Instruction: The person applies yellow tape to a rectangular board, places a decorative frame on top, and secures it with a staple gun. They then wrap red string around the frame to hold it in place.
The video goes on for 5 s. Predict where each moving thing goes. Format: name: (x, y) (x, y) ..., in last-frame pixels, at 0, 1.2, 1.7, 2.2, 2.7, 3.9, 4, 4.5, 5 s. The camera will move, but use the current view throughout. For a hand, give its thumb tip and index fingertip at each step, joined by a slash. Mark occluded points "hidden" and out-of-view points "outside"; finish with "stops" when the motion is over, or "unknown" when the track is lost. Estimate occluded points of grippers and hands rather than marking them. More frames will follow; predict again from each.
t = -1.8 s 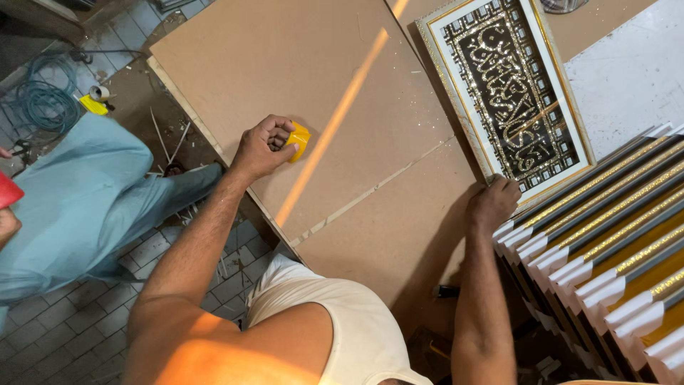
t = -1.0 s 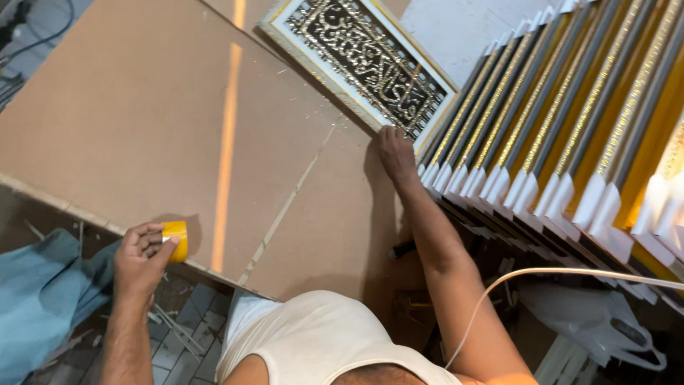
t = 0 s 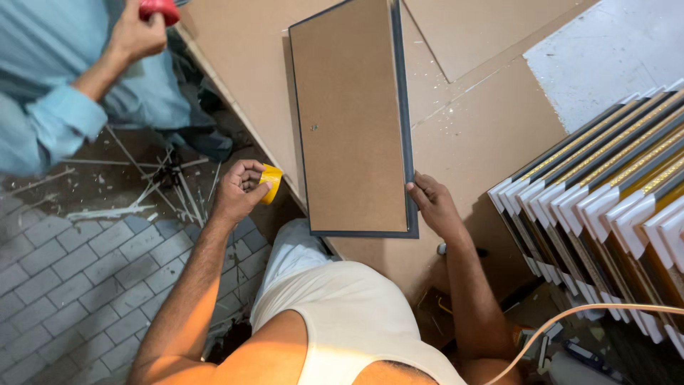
rectangular picture frame: (351, 118) (346, 203) stops
yellow tape roll: (268, 183) (337, 294) (314, 283) (310, 282) (313, 282) (322, 285) (323, 285) (302, 278) (340, 242)
black utility knife: (445, 250) (445, 250) (445, 250) (445, 250) (445, 250) (346, 269) (348, 272) (442, 253) (492, 252)
left hand: (271, 182)/(264, 167) (350, 304)/(349, 281) (327, 282)/(322, 277) (324, 274)/(319, 275) (331, 271)/(328, 272) (333, 273)/(333, 273) (333, 274)/(332, 273) (314, 275)/(312, 266) (366, 272)/(363, 250)
right hand: (407, 182)/(403, 169) (404, 258)/(406, 255) (417, 244)/(419, 242) (412, 246)/(416, 243) (343, 302)/(340, 267) (346, 293)/(343, 267) (346, 295)/(344, 270) (423, 269)/(432, 249) (368, 270)/(354, 258)

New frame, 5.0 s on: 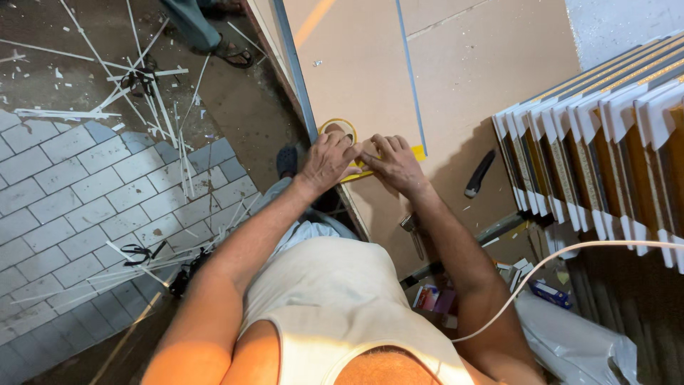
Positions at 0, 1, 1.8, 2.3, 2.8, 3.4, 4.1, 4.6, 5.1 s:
rectangular picture frame: (353, 66) (366, 84) (365, 102) stops
yellow tape roll: (337, 134) (355, 172) (262, 46) outside outside outside outside outside outside
black utility knife: (480, 173) (480, 173) (480, 173) (480, 173) (480, 173) (480, 173) (480, 173) (480, 173) (437, 158)
left hand: (359, 172)/(361, 142) (354, 202)/(373, 182) (260, 65)/(272, 59) (241, 16)/(241, 23) (259, 22)/(247, 18) (268, 22)/(259, 18) (263, 26)/(257, 24) (266, 24)/(262, 17) (271, 20)/(271, 15)
right hand: (363, 167)/(351, 149) (474, 151)/(481, 140) (350, 229)/(351, 230) (361, 222)/(361, 224) (366, 220)/(366, 223) (356, 192)/(369, 197) (310, 180)/(354, 180) (470, 170)/(506, 171) (435, 148)/(433, 144)

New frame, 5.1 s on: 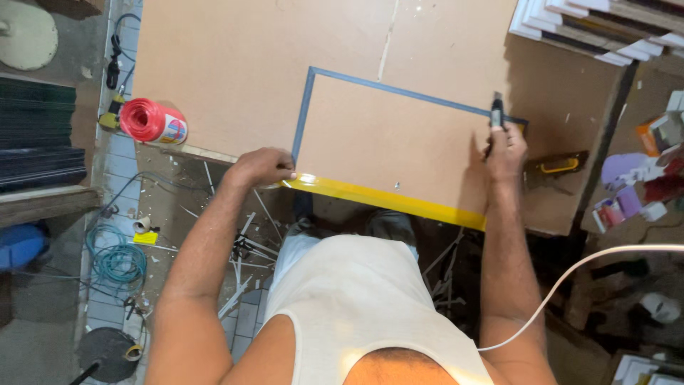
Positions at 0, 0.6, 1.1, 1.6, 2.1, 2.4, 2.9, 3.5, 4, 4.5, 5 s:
yellow tape roll: (274, 180) (276, 182) (261, 174) (292, 150) (296, 160) (297, 160) (294, 160) (302, 180) (290, 200) (296, 190) (296, 191)
black utility knife: (496, 115) (303, 190) (361, 125) (372, 118) stops
left hand: (297, 176)/(291, 171) (297, 173)/(297, 170) (267, 183)/(271, 163) (312, 185)/(312, 163) (312, 182)/(312, 173) (312, 183)/(314, 169) (312, 182)/(310, 165) (319, 180)/(310, 163) (300, 193)/(291, 187) (300, 176)/(303, 179) (300, 174)/(302, 179)
right hand: (495, 124)/(489, 121) (288, 203)/(298, 177) (334, 148)/(335, 131) (327, 189)/(317, 172) (484, 222)/(479, 208) (387, 201)/(380, 185) (511, 229)/(507, 213) (322, 175)/(326, 168) (324, 80)/(329, 75) (303, 73)/(311, 69) (296, 167)/(288, 123)

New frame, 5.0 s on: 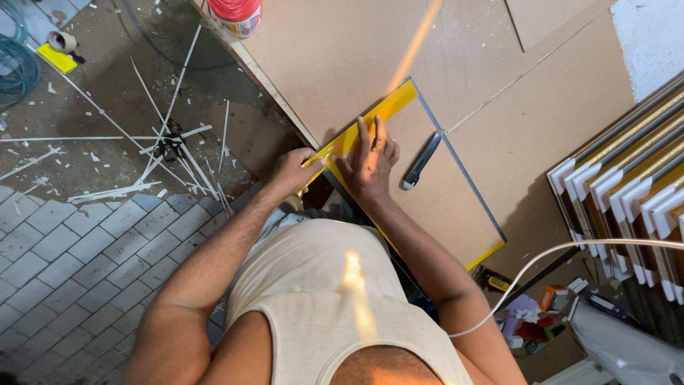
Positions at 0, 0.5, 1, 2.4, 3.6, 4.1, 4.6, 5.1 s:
yellow tape roll: (310, 169) (306, 173) (305, 171) (287, 144) (317, 143) (431, 199) (512, 233) (537, 267)
black utility knife: (422, 160) (422, 160) (422, 160) (395, 170) (408, 176) stops
left hand: (327, 159)/(321, 162) (326, 158)/(322, 161) (328, 157)/(323, 160) (308, 149)/(293, 131) (339, 159)/(330, 134) (429, 217)/(453, 192) (511, 243)/(519, 233) (550, 273)/(553, 256)
right hand: (334, 155)/(364, 117) (373, 240)/(364, 232) (384, 222)/(381, 215) (387, 179)/(398, 159) (343, 180)/(356, 149) (467, 236)/(468, 237) (510, 263)/(489, 235) (556, 299)/(515, 254)

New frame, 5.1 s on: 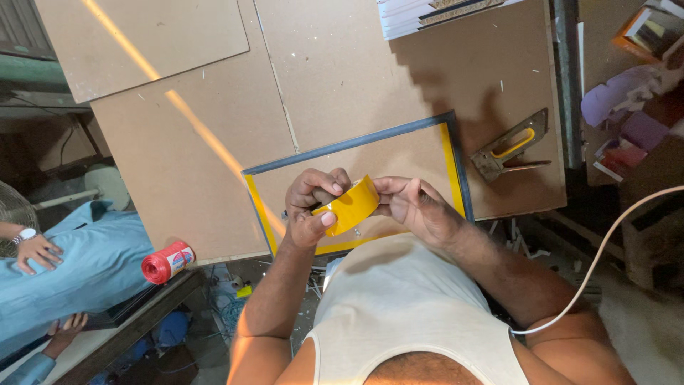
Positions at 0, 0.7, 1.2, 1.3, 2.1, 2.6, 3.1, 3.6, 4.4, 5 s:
yellow tape roll: (348, 205) (297, 192) (282, 165) (284, 164) (295, 160) (226, 175) (244, 174) (242, 170) (237, 172) (201, 161)
black utility knife: (314, 198) (314, 198) (314, 198) (314, 198) (314, 198) (314, 198) (314, 198) (314, 198) (260, 194) (278, 205)
left hand: (332, 217)/(335, 192) (317, 202)/(315, 176) (296, 165)/(290, 158) (296, 163)/(292, 158) (298, 162)/(297, 159) (229, 185)/(231, 174) (245, 181)/(246, 174) (246, 179)/(240, 177) (239, 182)/(240, 172) (208, 162)/(209, 150)
right hand: (422, 182)/(364, 190) (473, 142)/(473, 141) (443, 120)/(450, 118) (444, 122)/(450, 120) (378, 163)/(416, 118) (381, 157)/(422, 112) (374, 157)/(419, 113) (234, 222)/(255, 171) (252, 213)/(257, 196) (270, 218)/(278, 206)

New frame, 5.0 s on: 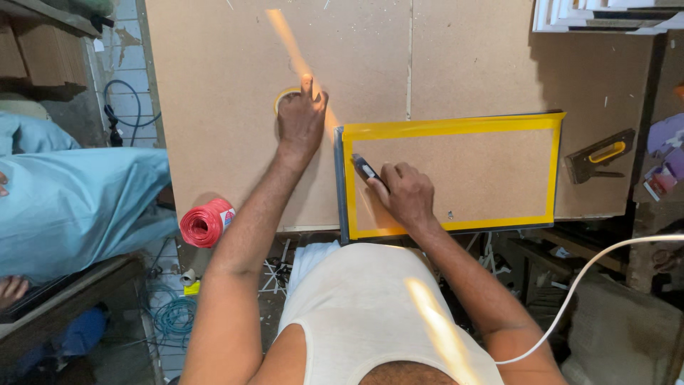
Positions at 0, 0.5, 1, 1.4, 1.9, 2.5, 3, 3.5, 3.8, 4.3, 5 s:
rectangular picture frame: (449, 175) (449, 175) (449, 175) (449, 175) (449, 175) (492, 182) (465, 180) (577, 176) (590, 158) (589, 155) (548, 198)
black utility knife: (369, 173) (629, 45) stops
white paper corner protector: hidden hidden hidden hidden hidden hidden outside outside (644, 114) (675, 123) (667, 182)
left hand: (316, 103)/(321, 90) (378, 141)/(379, 132) (377, 137)/(375, 131) (379, 137)/(379, 130) (379, 147)/(357, 135) (580, 183)/(565, 144) (476, 226)/(503, 200) (668, 170)/outside outside outside (647, 207)/outside
right hand: (374, 183)/(385, 172) (406, 150)/(402, 127) (528, 121)/(533, 118) (445, 138)/(450, 123) (645, 184)/(656, 183) outside outside outside (660, 135)/(657, 128) (649, 129)/(645, 124) (668, 189)/outside

